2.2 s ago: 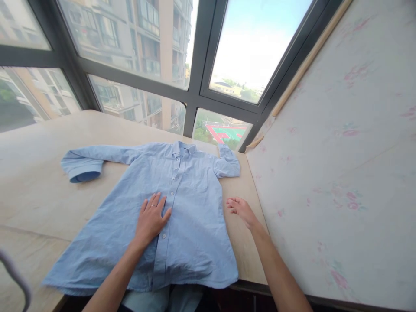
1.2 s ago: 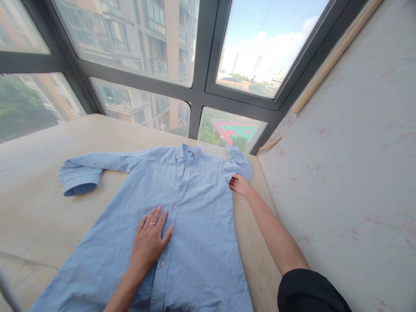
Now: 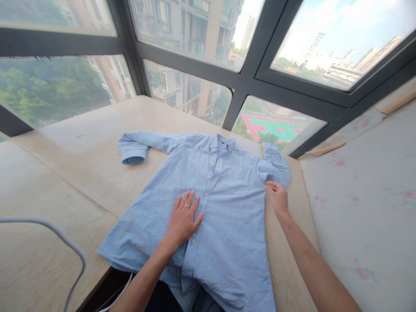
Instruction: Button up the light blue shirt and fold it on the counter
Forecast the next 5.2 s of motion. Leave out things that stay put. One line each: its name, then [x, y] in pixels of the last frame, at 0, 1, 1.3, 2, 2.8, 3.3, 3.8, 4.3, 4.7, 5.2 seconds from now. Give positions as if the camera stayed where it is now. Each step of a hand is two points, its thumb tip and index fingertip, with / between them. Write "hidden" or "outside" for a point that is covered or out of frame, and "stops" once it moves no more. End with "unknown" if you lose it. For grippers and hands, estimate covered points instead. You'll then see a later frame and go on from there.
left hand: [201, 212]/[200, 197] [209, 178]/[210, 178] [206, 178]/[209, 181] [209, 176]/[210, 179] [209, 177]/[213, 175] [208, 177]/[211, 176] [210, 177]/[208, 173] [211, 177]/[210, 173] [209, 181]/[211, 173] [208, 180]/[210, 173]
right hand: [263, 185]/[265, 183] [218, 179]/[211, 176] [217, 178]/[210, 176] [215, 175]/[211, 179] [214, 178]/[210, 178] [214, 179]/[211, 180] [214, 179]/[210, 180] [213, 180]/[210, 181] [213, 179]/[210, 180] [213, 178]/[209, 174]

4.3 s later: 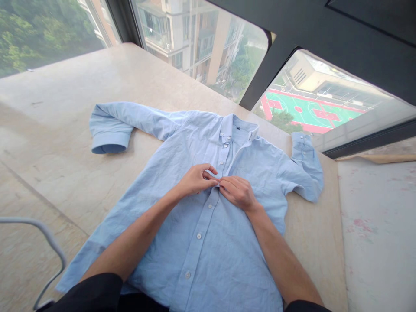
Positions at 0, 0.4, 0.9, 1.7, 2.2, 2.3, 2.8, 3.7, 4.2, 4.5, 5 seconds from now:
left hand: [218, 184]/[217, 176] [215, 187]/[218, 176] [214, 185]/[217, 176] [213, 187]/[216, 181] [213, 185]/[213, 183] [213, 185]/[212, 183] [212, 185]/[209, 184] [212, 186]/[210, 188] [213, 187]/[216, 181] [215, 185]/[217, 181] [217, 181]/[214, 177]
right hand: [221, 186]/[217, 187] [221, 185]/[216, 186] [221, 185]/[216, 179] [221, 185]/[215, 179] [221, 185]/[215, 176] [222, 185]/[216, 176] [223, 185]/[215, 177] [222, 184]/[214, 177] [223, 184]/[214, 174] [223, 183]/[216, 174] [221, 183]/[220, 184]

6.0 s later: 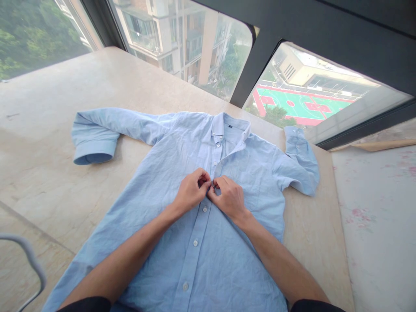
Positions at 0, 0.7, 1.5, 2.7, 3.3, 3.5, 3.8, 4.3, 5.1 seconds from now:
light blue button-up shirt: [203, 215] [203, 216] [203, 216] [203, 215] [203, 212] [204, 213] [203, 217] [202, 221] [200, 224]
left hand: [208, 183]/[209, 182] [206, 183]/[208, 184] [208, 184]/[209, 183] [208, 179]/[209, 178] [127, 180]/[125, 172] [117, 183]/[125, 184] [139, 198]/[142, 196] [137, 213]/[135, 216] [86, 237]/[89, 245]

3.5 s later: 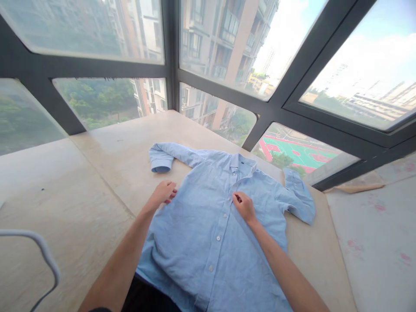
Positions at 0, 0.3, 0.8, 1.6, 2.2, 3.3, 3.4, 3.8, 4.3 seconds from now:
left hand: [175, 184]/[176, 187] [184, 197]/[184, 197] [185, 204]/[180, 209] [155, 212]/[154, 219] [157, 228]/[146, 231] [201, 165]/[195, 170] [200, 165]/[195, 169] [191, 162]/[190, 163] [194, 165]/[188, 169]

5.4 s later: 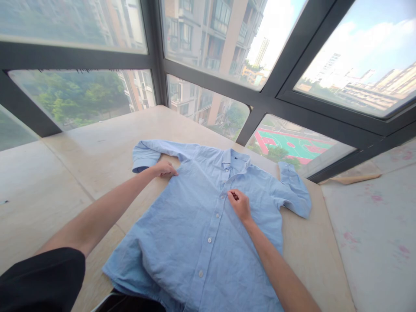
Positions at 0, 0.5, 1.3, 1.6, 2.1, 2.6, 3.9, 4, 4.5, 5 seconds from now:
left hand: [178, 175]/[171, 171] [221, 179]/[222, 178] [223, 182]/[225, 187] [223, 181]/[226, 183] [226, 180]/[229, 182] [228, 180]/[227, 179] [229, 179]/[227, 177] [229, 179]/[227, 179] [227, 185]/[228, 182] [225, 183]/[225, 185]
right hand: [230, 192]/[227, 195] [229, 193]/[225, 194] [229, 193]/[224, 194] [231, 191]/[228, 188] [235, 181]/[228, 172] [232, 182]/[229, 183] stops

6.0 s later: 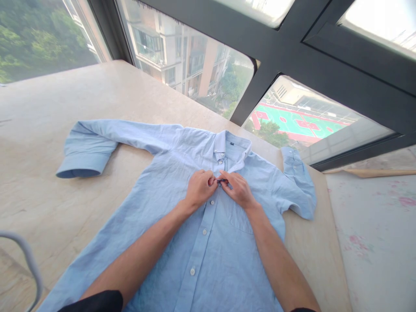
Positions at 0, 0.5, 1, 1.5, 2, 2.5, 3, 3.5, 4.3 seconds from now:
left hand: [213, 182]/[208, 186] [215, 182]/[214, 185] [214, 181]/[215, 183] [214, 181]/[213, 185] [215, 180]/[210, 182] [215, 181]/[211, 181] [217, 180]/[212, 179] stops
right hand: [223, 182]/[218, 171] [223, 181]/[218, 169] [222, 180]/[218, 169] [222, 180]/[218, 169] [223, 181]/[219, 167] [223, 180]/[219, 168] [223, 180]/[221, 182] [219, 181]/[218, 183] [219, 181]/[217, 181]

